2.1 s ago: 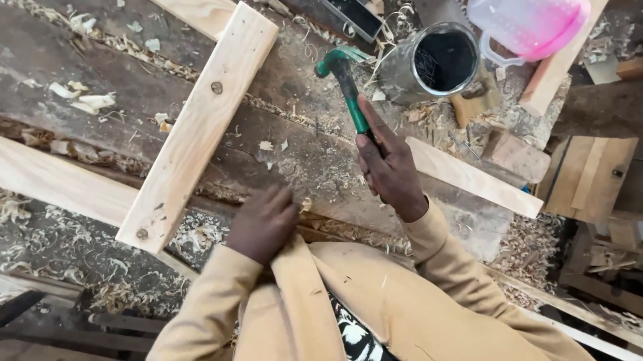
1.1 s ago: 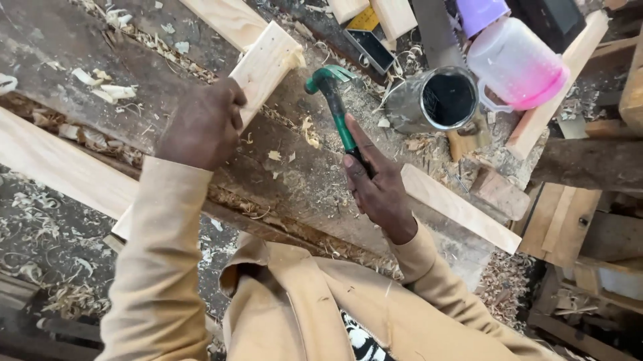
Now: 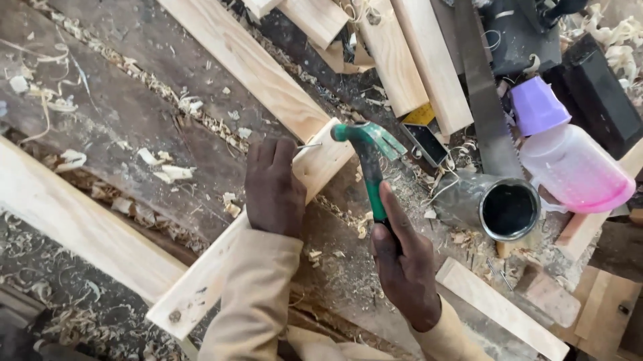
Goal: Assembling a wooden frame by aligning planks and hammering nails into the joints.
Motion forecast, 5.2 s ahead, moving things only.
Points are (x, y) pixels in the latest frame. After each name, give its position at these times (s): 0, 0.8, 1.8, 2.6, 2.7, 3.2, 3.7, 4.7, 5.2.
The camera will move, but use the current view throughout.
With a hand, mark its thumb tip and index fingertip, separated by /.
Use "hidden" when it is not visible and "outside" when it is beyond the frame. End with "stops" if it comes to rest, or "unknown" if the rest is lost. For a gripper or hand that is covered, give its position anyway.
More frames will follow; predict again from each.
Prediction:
green claw hammer: (373, 183) (401, 167) (491, 195) (368, 181) (371, 171) (387, 178) (398, 174) (381, 175) (370, 171)
steel nail: (309, 146) (316, 138) (323, 136) (324, 141) stops
left hand: (281, 179)/(292, 158) (290, 160)/(300, 156) (299, 146)/(306, 140) (301, 147)/(308, 144) (299, 146)/(305, 144) (299, 145)/(306, 142) (299, 145)/(307, 141) (295, 171)/(306, 155) (295, 158)/(308, 153)
right hand: (379, 232)/(388, 190) (404, 219)/(413, 176) (449, 264)/(502, 217) (375, 227)/(380, 191) (385, 219)/(388, 184) (394, 233)/(402, 199) (382, 229)/(376, 218) (382, 226)/(393, 191) (375, 211)/(384, 182)

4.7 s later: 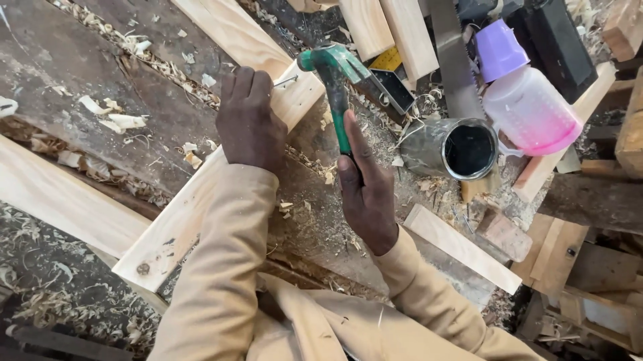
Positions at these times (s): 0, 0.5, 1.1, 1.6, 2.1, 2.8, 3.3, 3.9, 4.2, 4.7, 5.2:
green claw hammer: (339, 107) (328, 108) (377, 124) (346, 124) (376, 120) (350, 137) (356, 135) (373, 152) (345, 157) (336, 158) (383, 190)
wooden plank frame: (208, 180) (209, 182) (215, 175) (213, 177) (214, 182) (209, 183) (219, 183) (198, 191) (196, 190) (199, 193) (203, 152)
steel nail: (285, 81) (286, 83) (300, 89) (299, 89) (302, 93) (300, 92) (294, 97) (287, 104) (289, 107) hidden hidden
left hand: (257, 118)/(266, 96) (255, 103)/(268, 95) (266, 103)/(279, 99) (263, 102)/(278, 98) (263, 111)/(285, 98) (268, 96)/(279, 97) (293, 101)/(282, 108) (252, 111)/(263, 112) (258, 109)/(267, 110) (263, 111)/(262, 114) (292, 159)/(291, 148)
right hand: (342, 161)/(351, 123) (336, 149)/(342, 114) (367, 170)/(382, 132) (348, 165)/(355, 132) (371, 158)/(383, 122) (353, 175)/(362, 142) (351, 166)/(361, 135) (365, 185)/(375, 151) (348, 191)/(356, 156) (341, 183)/(349, 152) (382, 223)/(384, 202)

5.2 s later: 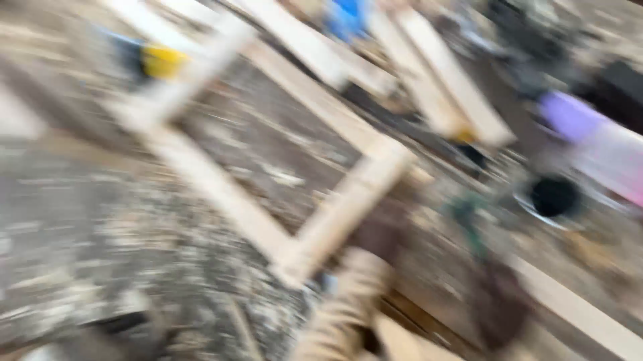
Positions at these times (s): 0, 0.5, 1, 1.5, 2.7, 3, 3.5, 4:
green claw hammer: (474, 239) (479, 256) stops
wooden plank frame: (342, 211) (347, 228) (346, 214) (357, 182) (380, 166) (389, 171) (400, 176) (400, 192)
left hand: (401, 220)/(400, 212) (335, 258)/(340, 255) (217, 175)/(223, 191) (226, 160)/(229, 167) (326, 244)/(334, 202) (331, 246)/(336, 206) (349, 255)/(352, 211) (345, 249)/(340, 240)
right hand: (483, 284)/(484, 265) (447, 257)/(443, 243) (369, 201)/(364, 221) (389, 170)/(385, 185) (343, 243)/(366, 216) (393, 239)/(396, 232) (558, 219)/(550, 218) (565, 245)/(570, 237)

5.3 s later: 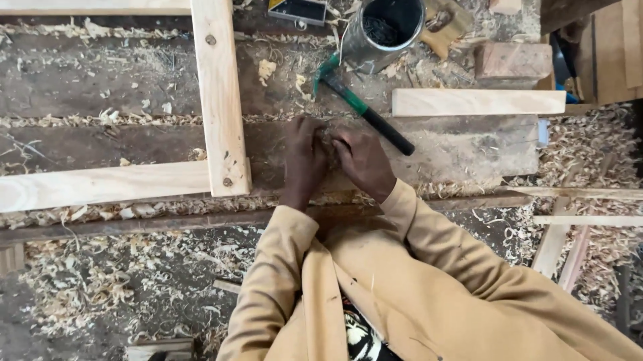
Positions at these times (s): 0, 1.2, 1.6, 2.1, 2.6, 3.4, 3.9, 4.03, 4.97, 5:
green claw hammer: (360, 105) (325, 177) (262, 228) (237, 235) (241, 233) (322, 164) stops
wooden plank frame: (221, 90) (221, 90) (221, 90) (221, 90) (221, 90) (230, 134) (237, 140) (237, 142) (240, 160) (240, 160)
steel nail: hidden (212, 180) (236, 178) hidden hidden (244, 186) stops
left hand: (319, 132)/(326, 127) (216, 183)/(218, 180) (232, 183)/(235, 184) (230, 185)/(232, 189) (228, 184)/(234, 189) (231, 191)/(210, 168) (236, 198)/(215, 161) (235, 198)/(212, 165) (236, 196)/(209, 169) (236, 198)/(209, 170)
right hand: (332, 137)/(325, 139) (325, 214)/(324, 186) (259, 274)/(273, 236) (239, 286)/(242, 260) (247, 277)/(251, 250) (246, 200)/(264, 148) (256, 193)/(258, 157) stops

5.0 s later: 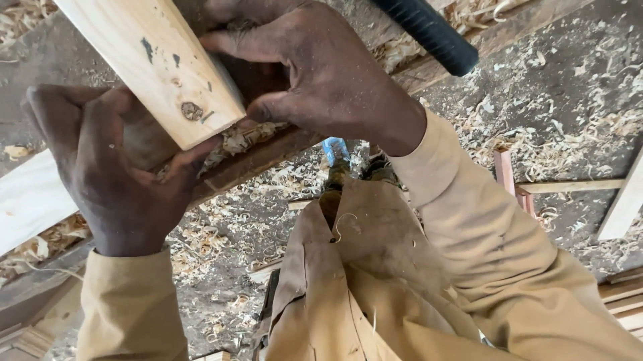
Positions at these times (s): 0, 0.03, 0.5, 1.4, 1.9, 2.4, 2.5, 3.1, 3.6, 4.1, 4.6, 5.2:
green claw hammer: (417, 25) (417, 25) (417, 25) (363, 90) (334, 162) (330, 185) (323, 197) (320, 254) (285, 224) (308, 205) (339, 264) (366, 217)
wooden plank frame: (156, 60) (155, 61) (166, 84) (179, 82) (158, 71) (203, 80) (206, 79) (205, 68) (208, 62) (196, 47) (195, 46) (190, 38)
left hand: (205, 143)/(128, 113) (206, 147)/(129, 114) (218, 136)/(127, 116) (209, 115)/(131, 107) (213, 132)/(127, 103) (218, 136)/(116, 96) (215, 136)/(105, 83) (220, 146)/(127, 107) (213, 148)/(129, 118) (213, 152)/(132, 127) (209, 153)/(128, 126) (212, 150)/(140, 113)
right hand: (235, 112)/(186, 37) (232, 112)/(184, 38) (247, 110)/(197, 46) (376, 156)/(372, 93) (371, 228)/(346, 170) (357, 313)/(365, 220) (348, 324)/(350, 251) outside (318, 346)/(292, 356) (335, 338)/(326, 326) outside (328, 302)/(311, 289)

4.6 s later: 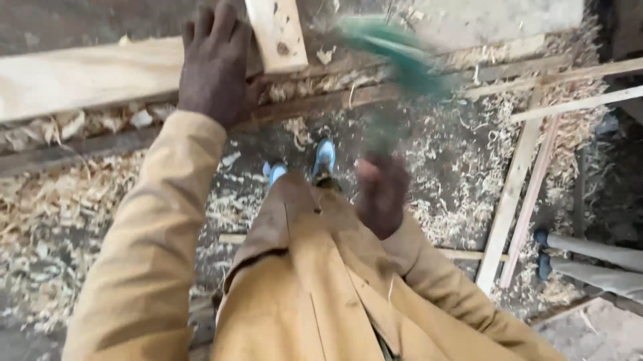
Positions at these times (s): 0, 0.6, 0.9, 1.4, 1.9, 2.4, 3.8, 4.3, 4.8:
green claw hammer: (387, 105) (387, 113) (433, 52) (462, 47) (416, 75) (322, 109) (310, 106) (365, 95) (321, 76)
wooden plank frame: (275, 30) (270, 26) outside outside outside outside outside (265, 4) outside
left hand: (269, 88)/(243, 43) (270, 88)/(248, 41) (288, 71)/(242, 7) (361, 26)/(362, 16) (280, 38)/(283, 36) (267, 56)/(276, 60) (216, 32)/(260, 9) (211, 29)/(258, 4) (210, 18)/outside
right hand: (361, 165)/(377, 132) (357, 160)/(363, 128) (424, 110)/(439, 70) (451, 91)/(469, 53) (419, 132)/(427, 89) (342, 175)/(341, 127) (341, 162)/(341, 121) (361, 177)/(380, 144) (345, 148)/(344, 107)

